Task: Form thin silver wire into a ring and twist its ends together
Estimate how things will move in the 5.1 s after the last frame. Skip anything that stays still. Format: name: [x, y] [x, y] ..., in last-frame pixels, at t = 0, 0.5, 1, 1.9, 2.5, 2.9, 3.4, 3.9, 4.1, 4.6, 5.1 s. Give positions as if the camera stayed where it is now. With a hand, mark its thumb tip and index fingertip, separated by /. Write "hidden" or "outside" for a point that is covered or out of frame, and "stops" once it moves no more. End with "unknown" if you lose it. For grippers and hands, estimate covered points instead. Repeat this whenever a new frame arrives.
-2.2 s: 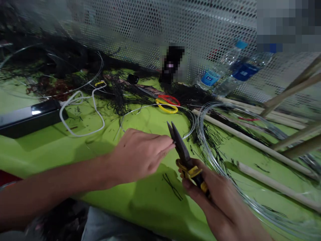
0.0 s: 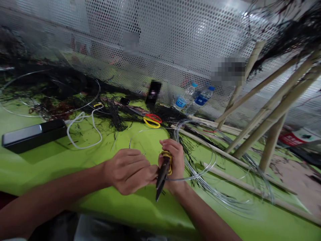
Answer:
yellow-handled needle-nose pliers: [164, 167] [165, 170] [162, 168] [158, 160] [162, 159] [160, 158] [165, 153] [165, 155] [164, 155] [161, 153] [160, 155]
silver wire ring: [173, 155] [176, 161] [167, 149] [144, 121] [141, 119] [139, 115] [138, 131] [149, 133] [149, 131] [151, 133] [145, 130]
right hand: [156, 159]/[161, 147] [162, 156]/[162, 148] [159, 163]/[159, 156] [152, 167]/[150, 163] [156, 172]/[154, 168] [155, 169]/[156, 169] [159, 160]/[156, 159] [158, 162]/[157, 162] [156, 164]/[157, 165] [155, 161]/[154, 161] [154, 163]/[156, 165]

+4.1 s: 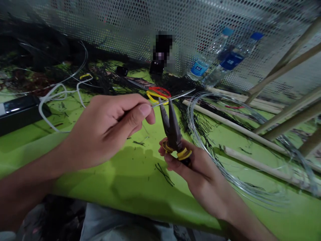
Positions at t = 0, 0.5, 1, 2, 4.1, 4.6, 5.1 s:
yellow-handled needle-nose pliers: [175, 143] [170, 140] [169, 141] [169, 140] [43, 89] stops
silver wire ring: [150, 104] [155, 110] [146, 106] [137, 106] [136, 111] [144, 112] [181, 170]
left hand: [153, 107]/[149, 127] [154, 112]/[152, 129] [154, 119]/[148, 128] [150, 120]/[146, 121] [151, 135]/[151, 127] [147, 121]/[149, 115] unknown
right hand: [163, 153]/[164, 154] [161, 150]/[160, 150] [160, 151]/[162, 153] [157, 143]/[161, 153] [131, 115]/[130, 114] [176, 107]/[179, 91] [277, 144]/[242, 140]

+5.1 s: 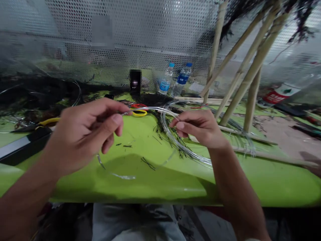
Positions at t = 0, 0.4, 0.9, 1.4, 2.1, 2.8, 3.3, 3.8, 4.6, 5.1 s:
silver wire ring: [138, 143] [150, 166] [144, 174] [152, 158] [153, 137] [147, 124] [146, 123] [128, 106] [129, 133] [130, 138]
left hand: [125, 118]/[131, 117] [139, 137]/[143, 140] [143, 149]/[144, 153] [131, 127]/[134, 137] [124, 123]/[132, 123] [115, 117]/[123, 121] [114, 110]/[114, 129] [93, 99]/[97, 112] [134, 149]/[137, 147] [134, 157]/[139, 155]
right hand: [174, 123]/[170, 125] [158, 135]/[157, 136] [147, 149]/[147, 152] [160, 130]/[158, 130] [170, 116]/[173, 118] [179, 113]/[177, 130] [181, 112]/[178, 131] [178, 110]/[169, 115] [216, 140]/[214, 140] [201, 111]/[200, 110]

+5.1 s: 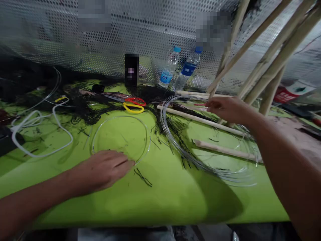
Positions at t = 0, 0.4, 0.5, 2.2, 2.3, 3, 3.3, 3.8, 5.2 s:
silver wire ring: [120, 142] [122, 144] [122, 144] [117, 136] [119, 137] [120, 136] [124, 136] [128, 134] [118, 129]
short thin binding wire: hidden hidden hidden hidden hidden [127, 103] [148, 110] [153, 107] [129, 142]
left hand: [124, 166]/[132, 163] [119, 166]/[133, 167] [119, 166]/[133, 168] [123, 159]/[123, 159] [123, 158]/[125, 158] [123, 158]/[128, 155] [114, 150]/[123, 151] [114, 152]/[120, 145] [122, 145]/[123, 148]
right hand: [207, 108]/[205, 107] [187, 107]/[187, 104] [186, 109]/[186, 105] [233, 92]/[243, 96] [230, 98]/[233, 100] [145, 142]/[147, 144] [154, 133]/[155, 136] [157, 129]/[159, 131] [135, 162]/[136, 162]

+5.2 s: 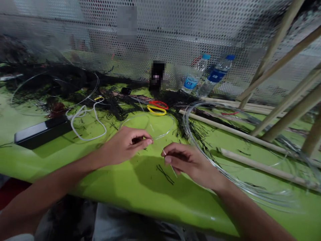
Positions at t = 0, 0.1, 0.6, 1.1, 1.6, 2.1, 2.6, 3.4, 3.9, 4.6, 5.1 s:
silver wire ring: [148, 127] [146, 126] [145, 127] [146, 133] [151, 127] [149, 129] [150, 130] [158, 135] [158, 132] [165, 126] [165, 129]
short thin binding wire: [158, 140] [157, 144] [153, 138] [155, 144] [151, 137] [150, 139] [149, 138] [149, 142] [149, 140] [148, 131] [149, 139]
left hand: [152, 141]/[150, 144] [154, 142]/[154, 141] [155, 145]/[151, 157] [153, 152]/[149, 159] [149, 143]/[150, 137] [151, 146]/[150, 149] [151, 147]/[152, 145] [137, 121]/[135, 114] [137, 116]/[134, 112] [132, 110]/[136, 115] [126, 109]/[133, 134]
right hand: [164, 158]/[163, 159] [162, 160]/[161, 161] [165, 152]/[160, 146] [160, 150]/[159, 151] [158, 142]/[157, 143] [162, 145]/[161, 148] [164, 146]/[162, 147] [165, 156]/[166, 162] [161, 166]/[163, 167] [197, 119]/[184, 124] [204, 125]/[194, 140]

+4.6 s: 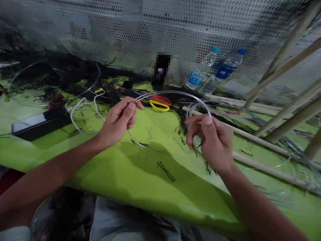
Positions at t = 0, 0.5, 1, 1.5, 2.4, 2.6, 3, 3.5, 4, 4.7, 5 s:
silver wire ring: [170, 123] [169, 126] [169, 125] [169, 125] [165, 142] [164, 162] [159, 166] [156, 166] [155, 165] [152, 171] [153, 174]
short thin binding wire: [151, 127] [153, 135] [153, 134] [153, 132] [150, 137] [150, 139] [148, 141] [147, 145] [156, 117] [156, 129] [166, 153]
left hand: [136, 103]/[139, 109] [129, 102]/[135, 129] [129, 106]/[138, 134] [136, 103]/[139, 113] [139, 111]/[138, 119] [148, 122]/[143, 130] [148, 122]/[146, 131] [146, 122]/[146, 132] [143, 118]/[147, 128] [145, 121]/[151, 128] [147, 120]/[155, 128]
right hand: [205, 116]/[190, 121] [212, 122]/[200, 138] [214, 125]/[196, 138] [211, 113]/[198, 137] [207, 108]/[189, 115] [171, 119]/[165, 112] [159, 124]/[159, 130] [155, 130]/[150, 132] [170, 118]/[166, 119] [164, 127]/[156, 126] [162, 127]/[155, 125]

